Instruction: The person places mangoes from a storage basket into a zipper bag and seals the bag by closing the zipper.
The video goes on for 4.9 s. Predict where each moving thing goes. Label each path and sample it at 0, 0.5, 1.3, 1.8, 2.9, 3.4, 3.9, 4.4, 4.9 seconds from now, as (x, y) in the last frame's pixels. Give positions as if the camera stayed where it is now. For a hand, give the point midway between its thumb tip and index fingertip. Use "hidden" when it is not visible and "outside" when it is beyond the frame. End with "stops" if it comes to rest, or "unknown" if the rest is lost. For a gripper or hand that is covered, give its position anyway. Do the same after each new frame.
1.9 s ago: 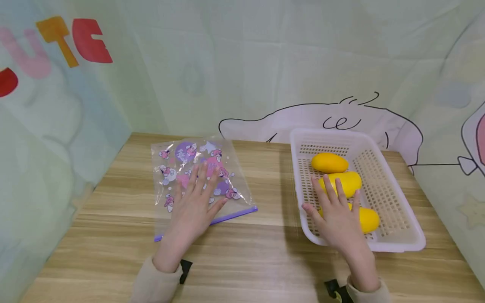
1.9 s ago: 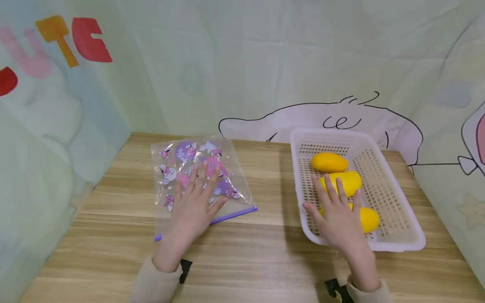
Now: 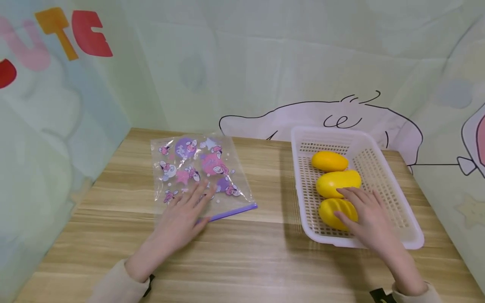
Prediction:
large yellow mango: (347, 215) (347, 215) (348, 215) (347, 215) (345, 213) (346, 214) (344, 210) (344, 206) (343, 200)
left hand: (206, 201) (203, 208) (193, 216) (189, 220) (187, 221) (184, 216) (181, 210) stops
right hand: (325, 201) (328, 207) (330, 210) (333, 211) (334, 212) (335, 211) (334, 209) (335, 206) (333, 201)

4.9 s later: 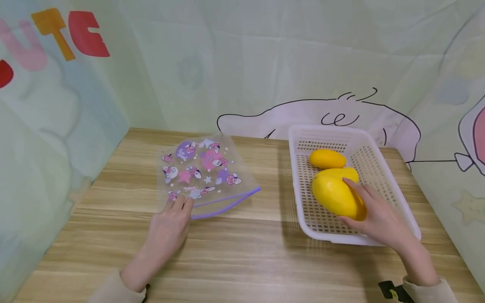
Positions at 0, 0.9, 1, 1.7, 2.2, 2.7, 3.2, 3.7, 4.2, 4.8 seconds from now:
large yellow mango: (339, 197) (328, 199) (325, 201) (306, 208) (293, 211) (283, 217) (273, 222) (262, 226) (252, 223) (243, 220)
right hand: (330, 198) (319, 202) (315, 205) (298, 210) (287, 214) (276, 219) (266, 224) (254, 227) (242, 224) (234, 220)

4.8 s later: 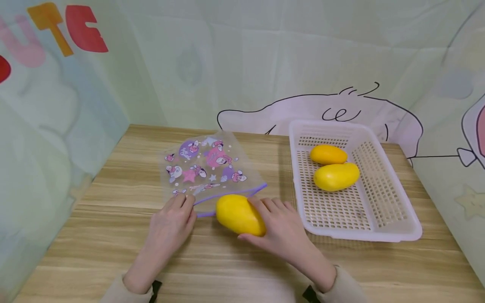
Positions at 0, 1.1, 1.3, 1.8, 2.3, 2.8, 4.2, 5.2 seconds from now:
large yellow mango: (245, 216) (232, 218) (228, 218) (223, 220) (221, 223) (217, 216) (207, 195) (202, 188)
left hand: (182, 206) (189, 211) (190, 211) (191, 212) stops
right hand: (235, 216) (224, 220) (222, 222) (219, 225) (225, 230) (225, 232) (215, 231) unknown

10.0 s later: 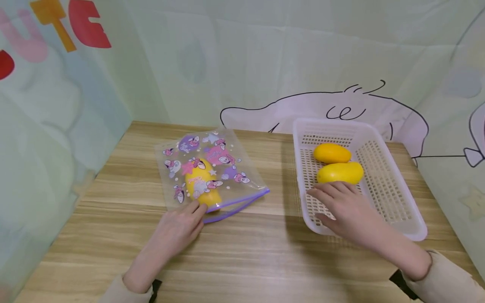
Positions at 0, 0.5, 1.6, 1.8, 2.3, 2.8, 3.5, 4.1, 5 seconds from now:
large yellow mango: (340, 175) (340, 175) (340, 175) (340, 175) (338, 177) (338, 175) (337, 177) (338, 178) (337, 184)
right hand: (302, 202) (314, 193) (326, 176) (327, 176) (326, 176) (325, 175) (327, 176) (328, 177) (327, 182)

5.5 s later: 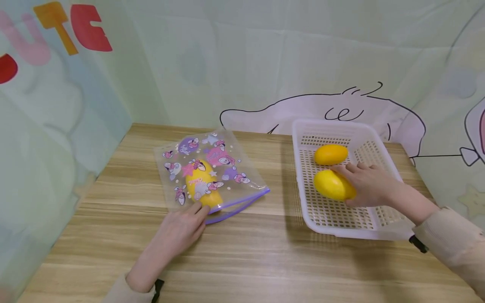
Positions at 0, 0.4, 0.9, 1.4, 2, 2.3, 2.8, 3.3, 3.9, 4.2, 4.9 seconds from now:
large yellow mango: (336, 185) (336, 185) (337, 186) (336, 189) (328, 192) (322, 196) (314, 197) (303, 201) (289, 207) (283, 210) (263, 227)
right hand: (327, 184) (327, 185) (329, 186) (327, 188) (318, 191) (313, 195) (304, 196) (293, 201) (280, 206) (274, 209) (256, 226)

